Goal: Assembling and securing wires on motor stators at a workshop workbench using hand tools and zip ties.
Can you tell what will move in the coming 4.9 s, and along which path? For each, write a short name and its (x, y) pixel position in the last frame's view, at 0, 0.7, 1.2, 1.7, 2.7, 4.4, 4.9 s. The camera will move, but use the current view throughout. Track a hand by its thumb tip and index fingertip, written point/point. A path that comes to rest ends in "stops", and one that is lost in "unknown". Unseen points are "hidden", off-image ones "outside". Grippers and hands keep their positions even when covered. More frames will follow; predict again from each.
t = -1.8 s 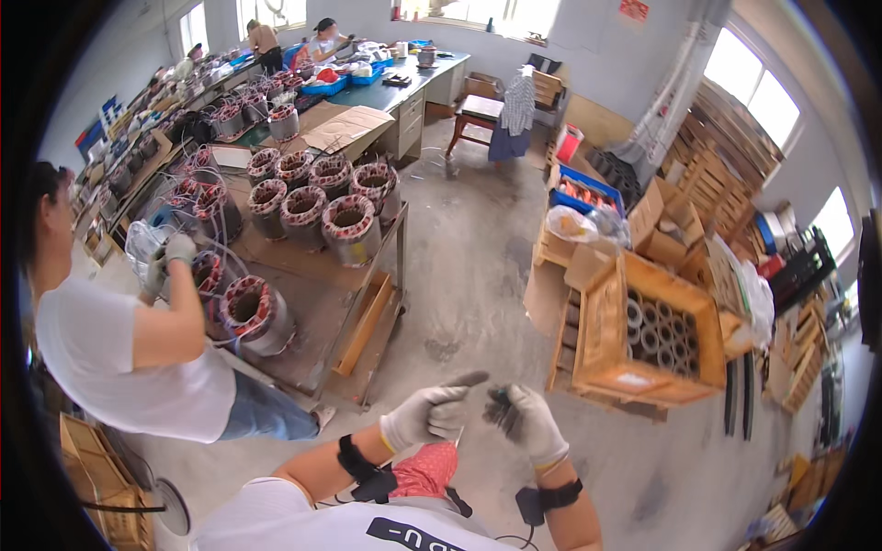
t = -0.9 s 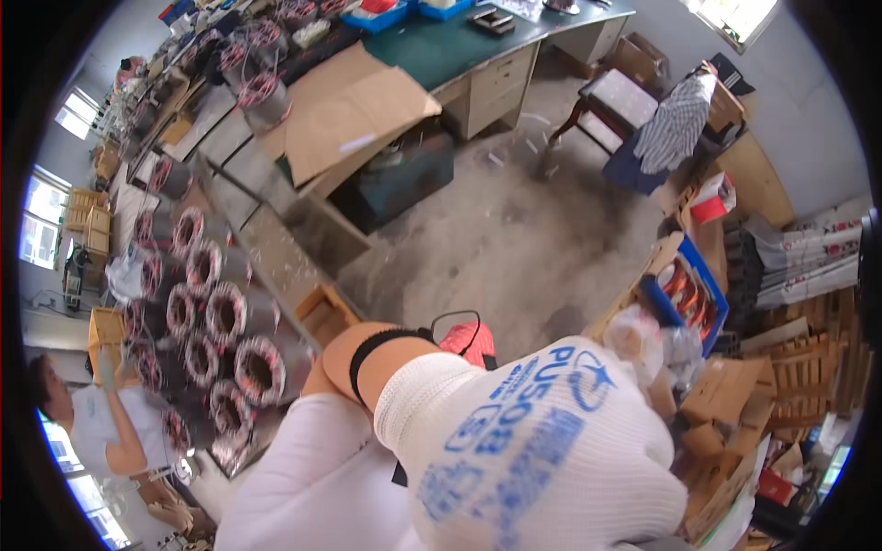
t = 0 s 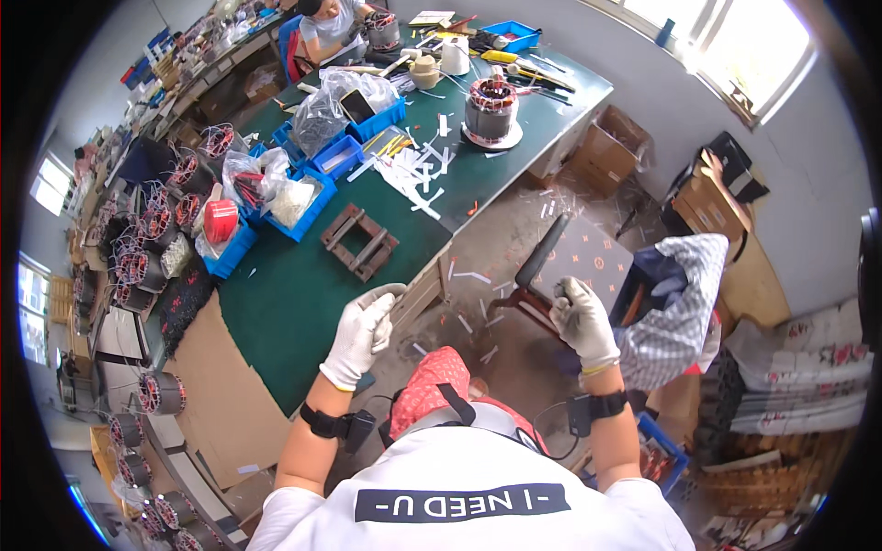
dark piece of sandpaper: hidden (567, 127) (543, 101) (542, 99) (542, 93) (557, 61) (550, 56)
left hand: (391, 298)/(403, 293) (530, 116)/(527, 105) (534, 107)/(528, 113) (534, 106)/(529, 112) (535, 107)/(528, 112) (539, 57)/(530, 60) (544, 60)/(542, 65)
right hand: (574, 282)/(566, 281) (572, 119)/(568, 119) (547, 98)/(543, 101) (546, 97)/(542, 100) (538, 99)/(535, 99) (558, 58)/(555, 60) (554, 52)/(547, 56)

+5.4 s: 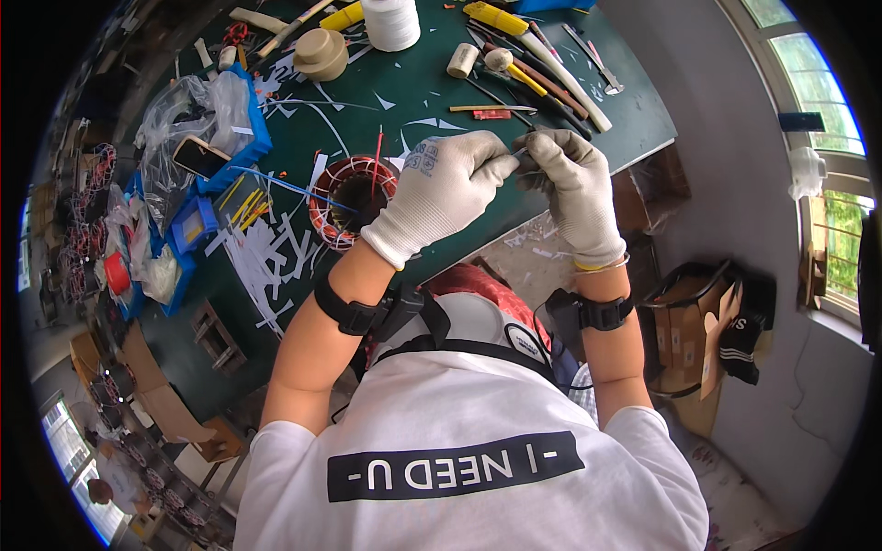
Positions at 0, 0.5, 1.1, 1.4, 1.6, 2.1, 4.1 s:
dark piece of sandpaper: (526, 146) (537, 139) (555, 179) (366, 204) (346, 199) (412, 103) (420, 101)
left hand: (510, 163)/(500, 165) (512, 176)/(501, 177) (371, 144)/(415, 154) (307, 191)/(363, 178) (304, 203)/(341, 187) (333, 152)/(359, 157) (367, 146)/(379, 150)
right hand: (537, 136)/(524, 140) (525, 145)/(522, 156) (495, 223)/(486, 199) (369, 245)/(354, 230) (354, 249)/(345, 237) (406, 106)/(410, 108) (413, 78)/(422, 107)

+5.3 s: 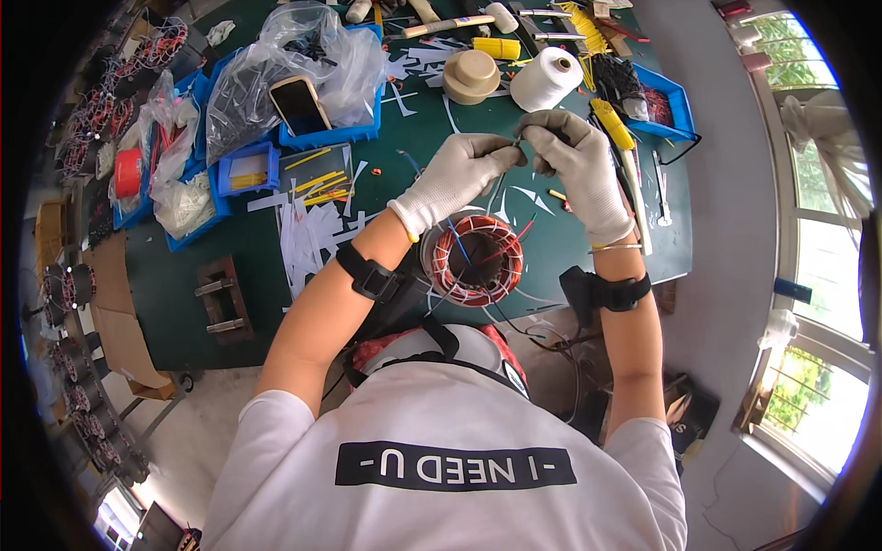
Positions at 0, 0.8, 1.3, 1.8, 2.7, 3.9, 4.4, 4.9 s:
motor stator with copper windings and lead wires: (475, 258) (477, 260) (477, 261) (452, 293) (460, 265) (467, 263) (469, 266) (432, 314)
dark piece of sandpaper: (529, 132) (545, 113) (550, 115) (481, 201) (428, 150) (463, 144) (467, 161) (447, 227)
left hand: (516, 152)/(522, 160) (519, 156)/(521, 162) (520, 166)/(519, 170) (376, 158)/(436, 162) (431, 175)/(440, 190) (443, 194)/(439, 192) (450, 198)/(445, 194) (366, 192)/(451, 213)
right hand: (533, 133)/(521, 127) (524, 137)/(532, 141) (528, 150)/(535, 142) (437, 240)/(436, 210) (427, 152)/(425, 155) (450, 174)/(458, 170) (447, 184)/(462, 182) (427, 267)/(416, 244)

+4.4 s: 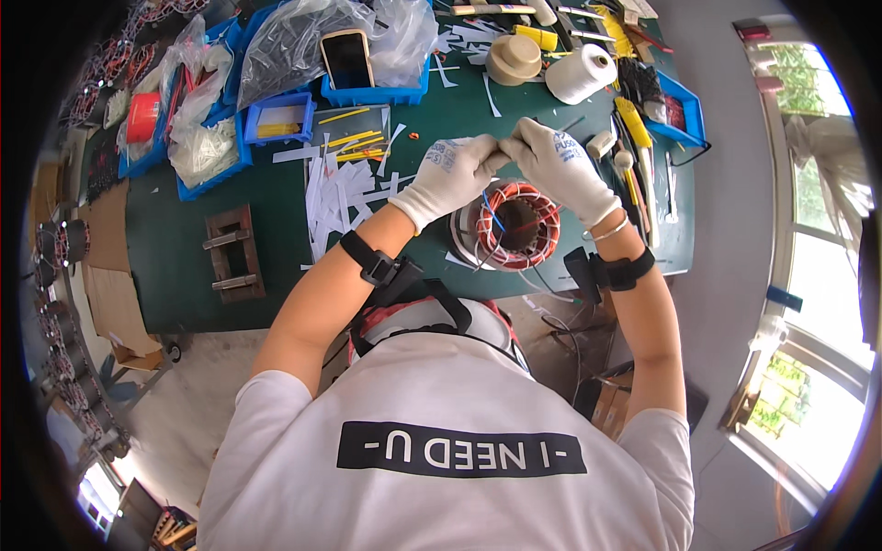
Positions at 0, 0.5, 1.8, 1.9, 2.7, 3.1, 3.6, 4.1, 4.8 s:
motor stator with copper windings and lead wires: (514, 226) (493, 261) (522, 220) (522, 219) (520, 218) (519, 219) (520, 223) stops
dark piece of sandpaper: (524, 127) (521, 175) (531, 256) (533, 256) (517, 249) (518, 244) (685, 256) hidden hidden
white thread spool: (580, 74) (580, 74) (580, 74) (580, 74) (580, 74) (580, 74) (580, 74) (578, 72) (706, 79)
left hand: (502, 159)/(496, 156) (450, 131)/(524, 164) (505, 247)/(500, 239) (506, 248)/(499, 238) (499, 246)/(501, 240) (498, 251)/(501, 241) (485, 253)/(486, 242) (481, 270)/(464, 246) (701, 104)/(698, 111)
right hand: (505, 145)/(515, 146) (495, 213)/(487, 189) (518, 259)/(517, 246) (516, 259)/(515, 246) (504, 255)/(511, 259) (508, 247)/(514, 254) (692, 263)/(686, 248) (593, 67)/(604, 38) (781, 142)/(753, 115)

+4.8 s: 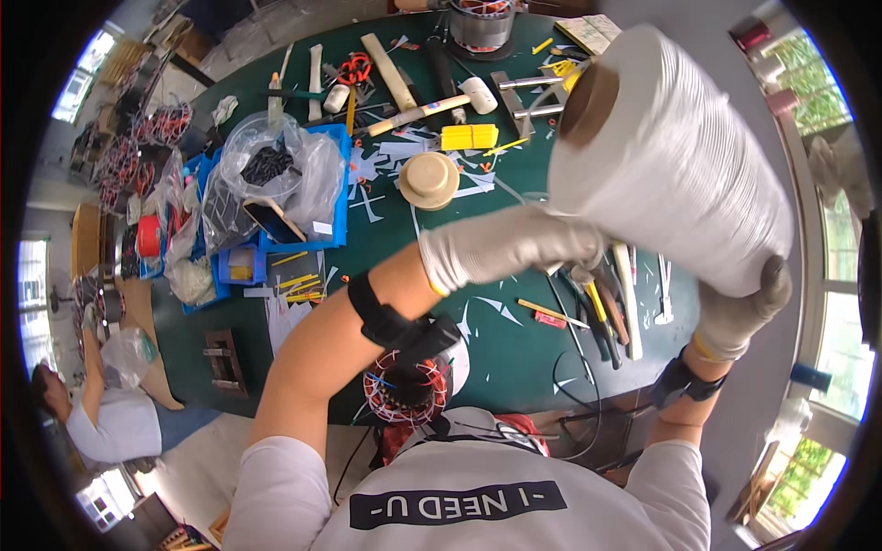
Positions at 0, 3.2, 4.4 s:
white thread spool: (668, 163) (549, 189) (549, 189)
left hand: (584, 266)/(599, 263) (202, 515)/(187, 503) (289, 507)/(299, 503)
right hand: (780, 260)/(745, 205) (803, 186)/(806, 167) outside

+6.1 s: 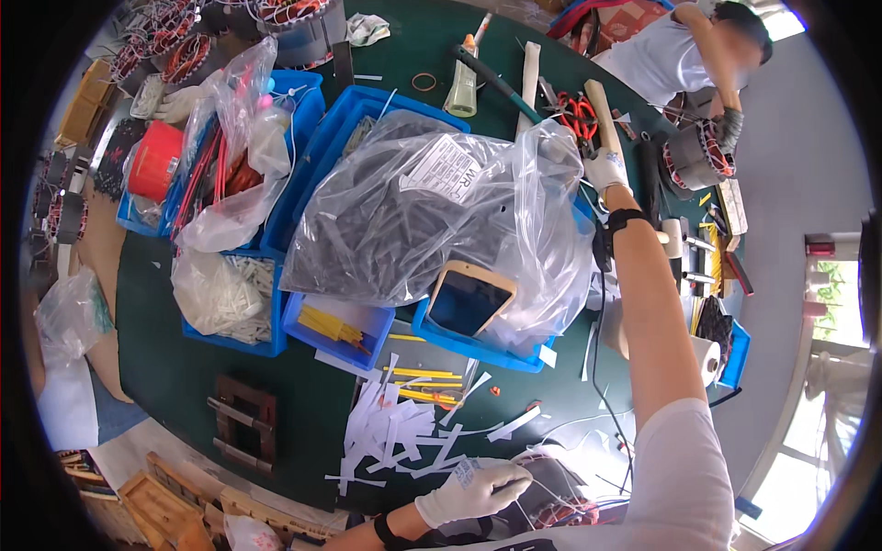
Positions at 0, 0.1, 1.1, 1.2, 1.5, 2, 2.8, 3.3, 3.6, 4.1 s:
motor stator with copper windings and lead wires: (558, 503) (558, 506) (534, 469) (534, 467) (534, 467) (524, 475) (527, 488) (535, 493) (534, 492) (543, 514)
red-handled scissors: (573, 114) (577, 118) (656, 541) (659, 546) (705, 523) outside outside outside (642, 276) (581, 124)
left hand: (525, 486)/(528, 479) (527, 485)/(529, 479) (596, 518)/(600, 511) (597, 512)/(600, 506) (572, 503)/(568, 489) (559, 510)/(557, 502) (559, 507)/(558, 512) (569, 489)/(564, 501) (550, 473)/(547, 482) (514, 462)/(512, 465)
right hand: (583, 158)/(592, 162) (592, 159)/(597, 166) (651, 521)/(619, 478) (654, 527)/(618, 486) (683, 505)/(670, 475) outside outside (641, 523)/(590, 537) (629, 268)/(628, 259) (595, 150)/(589, 145)

